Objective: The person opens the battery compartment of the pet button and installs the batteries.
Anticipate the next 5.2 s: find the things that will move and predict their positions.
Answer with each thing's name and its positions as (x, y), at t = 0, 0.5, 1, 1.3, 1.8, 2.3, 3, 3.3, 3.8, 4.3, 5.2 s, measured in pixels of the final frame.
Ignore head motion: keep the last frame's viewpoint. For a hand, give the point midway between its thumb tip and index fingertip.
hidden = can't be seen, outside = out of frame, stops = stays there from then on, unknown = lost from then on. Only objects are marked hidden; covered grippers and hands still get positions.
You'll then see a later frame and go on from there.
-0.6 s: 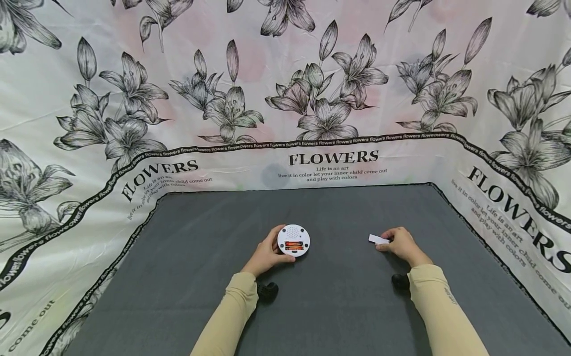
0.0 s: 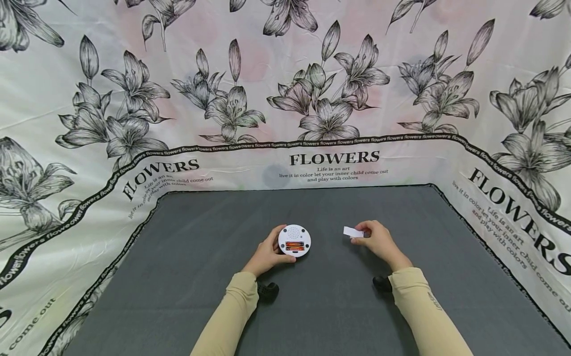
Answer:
white battery cover: (353, 232) (313, 242) (299, 247) stops
right hand: (358, 235) (319, 244) (303, 248) (301, 249) (301, 249) (301, 248) (301, 248) (301, 249) (305, 240) stops

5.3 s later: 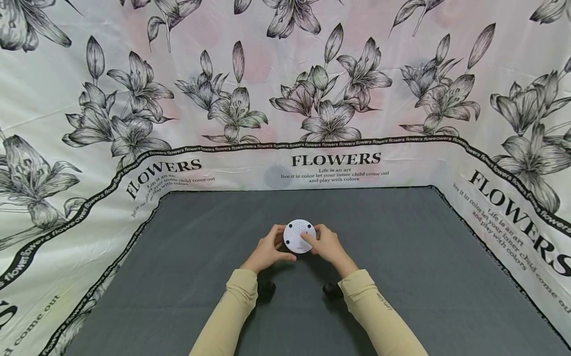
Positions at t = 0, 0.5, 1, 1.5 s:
left hand: (298, 240) (300, 224) (298, 227) (301, 235)
right hand: (311, 231) (318, 222) (315, 226) (317, 237)

